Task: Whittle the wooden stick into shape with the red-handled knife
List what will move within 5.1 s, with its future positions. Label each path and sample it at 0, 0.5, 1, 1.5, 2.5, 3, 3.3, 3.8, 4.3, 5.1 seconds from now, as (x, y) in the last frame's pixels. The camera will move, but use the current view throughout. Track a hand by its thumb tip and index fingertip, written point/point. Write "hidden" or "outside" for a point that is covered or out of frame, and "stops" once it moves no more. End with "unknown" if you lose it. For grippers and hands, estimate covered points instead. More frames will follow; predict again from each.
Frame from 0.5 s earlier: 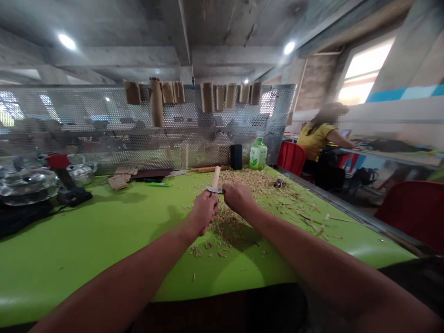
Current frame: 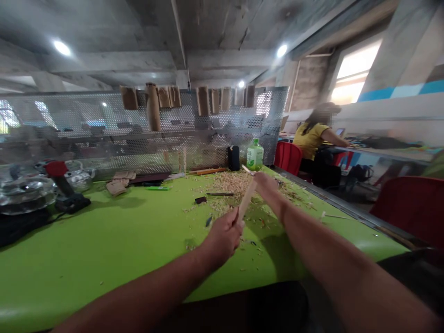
pale wooden stick: (242, 208) (213, 193) (213, 193) (243, 211) (213, 197) (243, 206) (213, 191) (215, 194) (246, 211) (216, 195)
red-handled knife: (222, 192) (222, 192) (222, 192) (252, 177) (223, 191) (260, 177) (234, 184) (227, 186) (261, 176) (231, 182)
left hand: (235, 212)/(235, 209) (222, 200)/(218, 202) (220, 202)/(217, 203) (236, 215)/(236, 212) (221, 200)/(218, 203) (239, 214)/(239, 214) (218, 197)/(216, 202) (222, 201)/(220, 205) (236, 214)/(237, 215) (223, 203)/(221, 204)

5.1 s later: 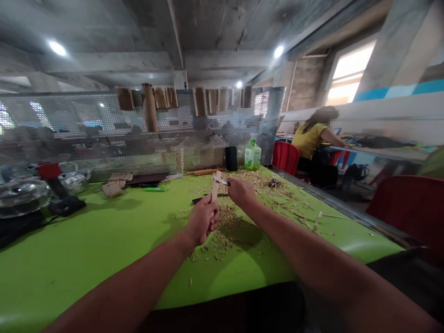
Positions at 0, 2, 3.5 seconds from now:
pale wooden stick: (214, 196) (239, 209) (235, 204)
red-handled knife: (229, 183) (253, 177) (255, 175)
left hand: (221, 204)/(219, 205) (239, 217)/(241, 209) (236, 217)/(237, 211)
right hand: (229, 185)/(226, 187) (252, 180)/(250, 181) (253, 178)/(252, 181)

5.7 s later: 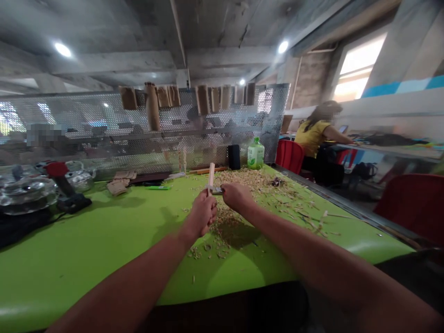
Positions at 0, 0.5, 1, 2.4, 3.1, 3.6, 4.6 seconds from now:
pale wooden stick: (210, 186) (211, 187) (223, 191) (228, 195) (219, 196) (221, 196) (217, 195)
red-handled knife: (222, 191) (219, 193) hidden (256, 175) (233, 182) (236, 180) (231, 183)
left hand: (219, 201)/(213, 196) (221, 201)/(217, 197) (230, 211)/(231, 200) (235, 214)/(234, 198) (228, 209)/(227, 197) (226, 206)/(226, 197) (224, 204)/(224, 197)

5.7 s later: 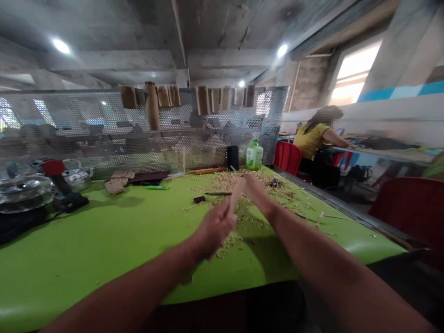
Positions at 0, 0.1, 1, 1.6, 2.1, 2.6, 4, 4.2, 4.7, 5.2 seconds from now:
pale wooden stick: (231, 207) (238, 211) (228, 203) (214, 201) (216, 203) (210, 203) (216, 191) (215, 192) (216, 190) (218, 174)
red-handled knife: (255, 174) (257, 173) (246, 177) (226, 186) (232, 182) hidden (239, 184) (237, 185) (238, 185) (258, 171)
left hand: (236, 215)/(235, 204) (240, 217)/(239, 204) (235, 209)/(237, 205) (222, 201)/(219, 205) (224, 205)/(224, 206) (213, 194)/(218, 198) (210, 192)/(215, 189) (210, 191)/(215, 188) (208, 189)/(214, 182) (200, 181)/(200, 178)

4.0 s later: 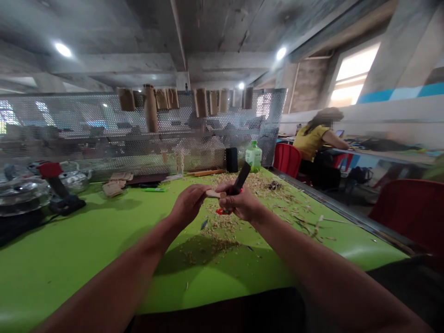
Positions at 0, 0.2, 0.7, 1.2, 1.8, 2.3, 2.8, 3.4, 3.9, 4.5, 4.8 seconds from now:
pale wooden stick: (213, 194) (212, 194) (213, 193) (215, 176) (217, 184) (211, 189) (208, 188) (213, 190) (218, 208) (217, 200) (207, 200)
red-handled knife: (236, 187) (233, 189) (235, 188) (256, 174) (252, 176) (235, 185) (219, 193) (249, 177) (236, 182) (235, 184) (226, 191)
left hand: (207, 194)/(212, 191) (207, 194)/(212, 191) (206, 192)/(212, 185) (197, 183)/(197, 181) (207, 192)/(207, 194) (214, 196)/(212, 198) (213, 196)/(211, 200) (217, 203)/(216, 205) (225, 203)/(225, 210) (221, 204)/(219, 206) (215, 200)/(212, 200)
right hand: (218, 202)/(216, 193) (216, 205)/(215, 195) (218, 201)/(219, 192) (241, 173)/(243, 171) (241, 168)/(245, 176) (225, 182)/(226, 186) (223, 192)/(222, 196) (241, 173)/(240, 179) (227, 178)/(223, 182) (225, 177)/(226, 185) (225, 193)/(223, 194)

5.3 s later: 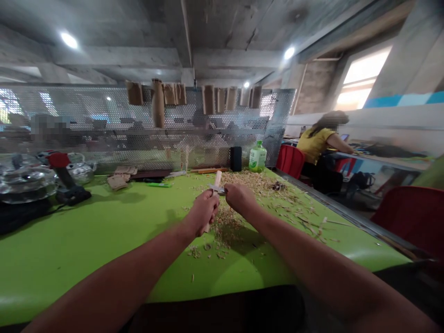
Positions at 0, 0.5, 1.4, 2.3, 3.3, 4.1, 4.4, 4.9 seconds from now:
pale wooden stick: (214, 197) (219, 199) (227, 198) (235, 206) (245, 212) (217, 199) (217, 200) (216, 204)
red-handled knife: (225, 191) (252, 176) (251, 176) hidden (258, 177) (228, 187) (230, 186) (239, 177)
left hand: (221, 197)/(218, 199) (227, 202)/(227, 200) (234, 203)/(235, 204) (239, 208)/(241, 202) (241, 210)/(242, 201) (226, 201)/(224, 199) (226, 202)/(227, 198) (223, 201)/(225, 197)
right hand: (226, 191)/(226, 194) (252, 179)/(250, 179) (250, 181)/(248, 183) unknown

